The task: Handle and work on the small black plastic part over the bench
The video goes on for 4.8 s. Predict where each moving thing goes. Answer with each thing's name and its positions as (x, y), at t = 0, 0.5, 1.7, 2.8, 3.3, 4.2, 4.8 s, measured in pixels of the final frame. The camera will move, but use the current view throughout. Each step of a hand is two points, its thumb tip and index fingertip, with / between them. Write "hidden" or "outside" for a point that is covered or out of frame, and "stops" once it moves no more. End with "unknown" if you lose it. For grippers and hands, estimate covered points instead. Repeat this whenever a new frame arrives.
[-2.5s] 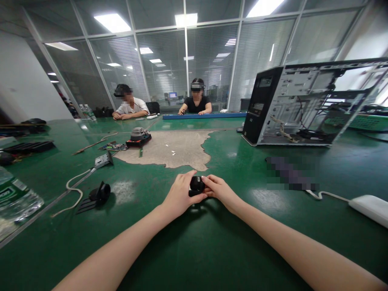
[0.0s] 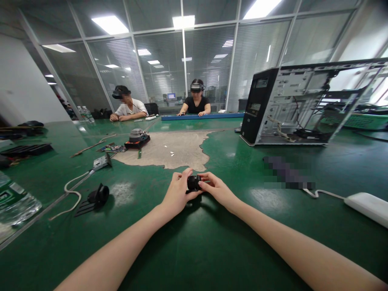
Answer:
left hand: (200, 192)/(194, 170) (200, 190)/(190, 176) (194, 190)/(192, 180) stops

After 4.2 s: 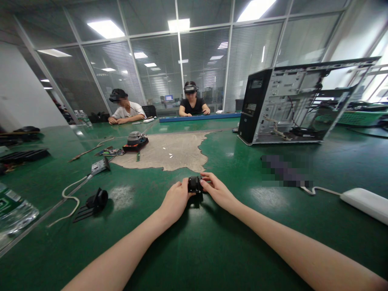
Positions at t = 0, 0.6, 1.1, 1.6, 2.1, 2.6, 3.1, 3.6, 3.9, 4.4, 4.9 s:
left hand: (193, 192)/(190, 183) (193, 192)/(190, 182) (193, 192)/(189, 183) (193, 192)/(190, 183) (201, 196)/(192, 185) (200, 203)/(197, 178) (195, 197)/(197, 178) stops
right hand: (202, 182)/(200, 175) (203, 183)/(201, 179) (203, 181)/(201, 175) (202, 182)/(199, 176) (201, 185)/(200, 179) (200, 195)/(198, 185) (197, 192)/(198, 183) (197, 193)/(197, 184) (197, 188)/(196, 181) stops

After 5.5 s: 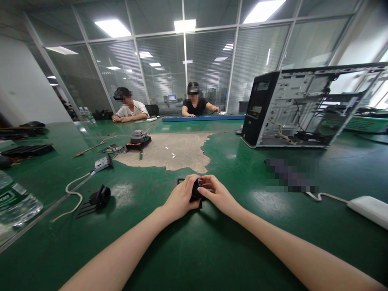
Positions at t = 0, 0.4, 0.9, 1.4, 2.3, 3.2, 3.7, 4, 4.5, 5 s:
right hand: (199, 189)/(200, 182) (200, 190)/(200, 187) (200, 191)/(200, 186) (200, 193)/(200, 186) (199, 189)/(200, 183) (200, 191)/(200, 186) (200, 193)/(200, 187) (199, 193)/(199, 183) (203, 194)/(199, 185) (205, 189)/(208, 179)

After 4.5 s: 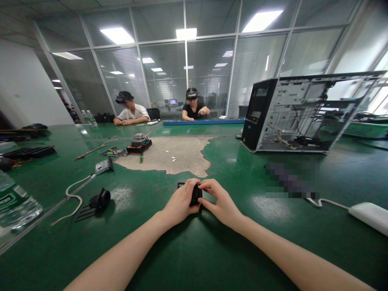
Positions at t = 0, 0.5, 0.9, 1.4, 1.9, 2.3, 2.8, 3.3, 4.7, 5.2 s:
right hand: (203, 199)/(200, 190) (205, 193)/(209, 183) (199, 194)/(199, 189) (200, 191)/(199, 188) (200, 192)/(199, 187) (201, 191)/(200, 186) (200, 191)/(201, 187) (201, 192)/(202, 187) (200, 197)/(202, 189) (201, 197)/(201, 189)

